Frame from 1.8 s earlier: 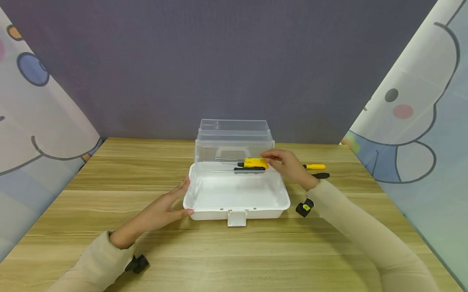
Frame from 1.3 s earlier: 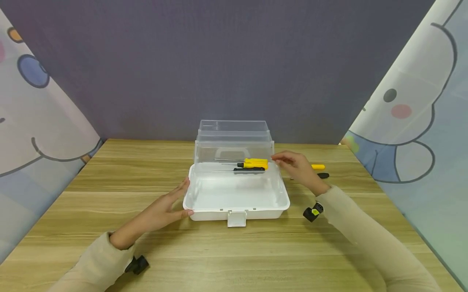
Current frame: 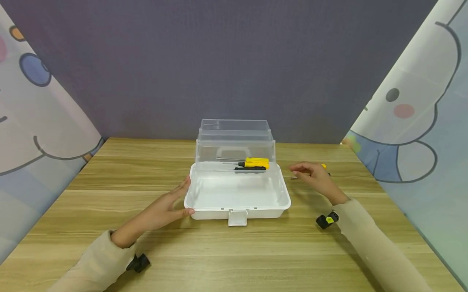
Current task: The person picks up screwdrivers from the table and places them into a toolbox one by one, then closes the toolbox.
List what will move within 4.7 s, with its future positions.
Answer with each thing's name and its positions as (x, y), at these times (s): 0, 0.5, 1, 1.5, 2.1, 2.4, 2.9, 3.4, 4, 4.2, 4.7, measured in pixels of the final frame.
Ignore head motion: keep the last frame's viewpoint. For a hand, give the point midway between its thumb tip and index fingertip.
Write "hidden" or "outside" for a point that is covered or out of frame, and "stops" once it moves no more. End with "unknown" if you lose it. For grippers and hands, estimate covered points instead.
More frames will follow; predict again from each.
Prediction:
black-handled screwdriver: (295, 178) (295, 178) (295, 178) (295, 178) (311, 177) stops
right hand: (294, 172) (300, 175) (307, 175) (313, 176) (315, 177) (315, 177) (316, 178) stops

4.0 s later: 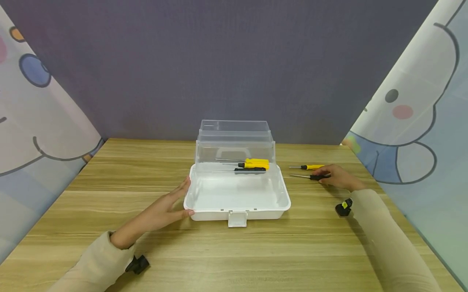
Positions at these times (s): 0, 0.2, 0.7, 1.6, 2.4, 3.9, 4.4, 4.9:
black-handled screwdriver: (312, 177) (312, 177) (311, 177) (306, 174) (306, 172) (302, 165) (295, 164) (287, 165)
right hand: (320, 180) (320, 180) (319, 180) (315, 176) (313, 174) (309, 167) (304, 165) (297, 165)

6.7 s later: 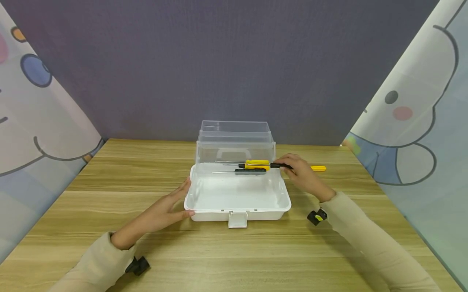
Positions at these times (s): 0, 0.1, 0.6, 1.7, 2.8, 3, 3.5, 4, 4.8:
black-handled screwdriver: (273, 165) (272, 165) (266, 165) (254, 166) stops
right hand: (279, 167) (278, 167) (272, 166) (258, 166) (274, 164) (281, 165) (291, 167) (305, 165) (309, 166)

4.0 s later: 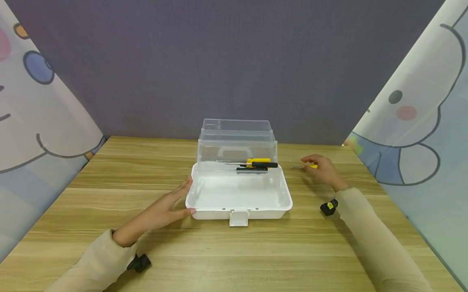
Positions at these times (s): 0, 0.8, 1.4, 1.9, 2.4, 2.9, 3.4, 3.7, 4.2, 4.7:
yellow-handled screwdriver: (309, 167) (309, 167) (309, 167) (309, 169) (307, 169) (303, 167) (297, 167) (296, 166) (300, 164) (300, 160)
right hand: (306, 164) (311, 166) (313, 169) (316, 174) (312, 174) (309, 170) (305, 169) (304, 169) (308, 166) (308, 162)

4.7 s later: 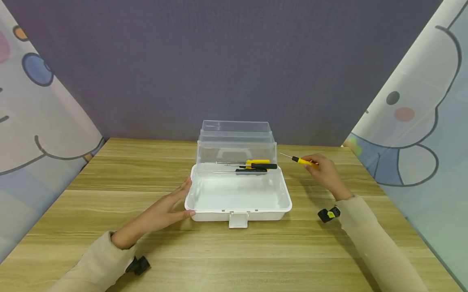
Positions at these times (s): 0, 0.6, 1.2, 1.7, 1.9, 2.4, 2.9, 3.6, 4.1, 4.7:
yellow-handled screwdriver: (299, 160) (300, 157) (298, 157) (292, 159) (288, 159) (276, 160) (268, 162) (264, 159) (261, 157) (254, 159)
right hand: (307, 163) (307, 160) (306, 160) (299, 161) (295, 161) (282, 164) (274, 165) (269, 161) (266, 160) (258, 161)

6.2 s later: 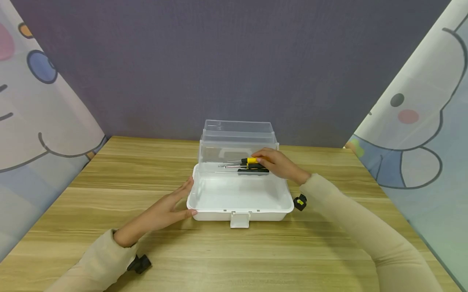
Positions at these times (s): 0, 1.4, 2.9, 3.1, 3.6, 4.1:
right hand: (255, 159) (285, 163) (280, 171) stops

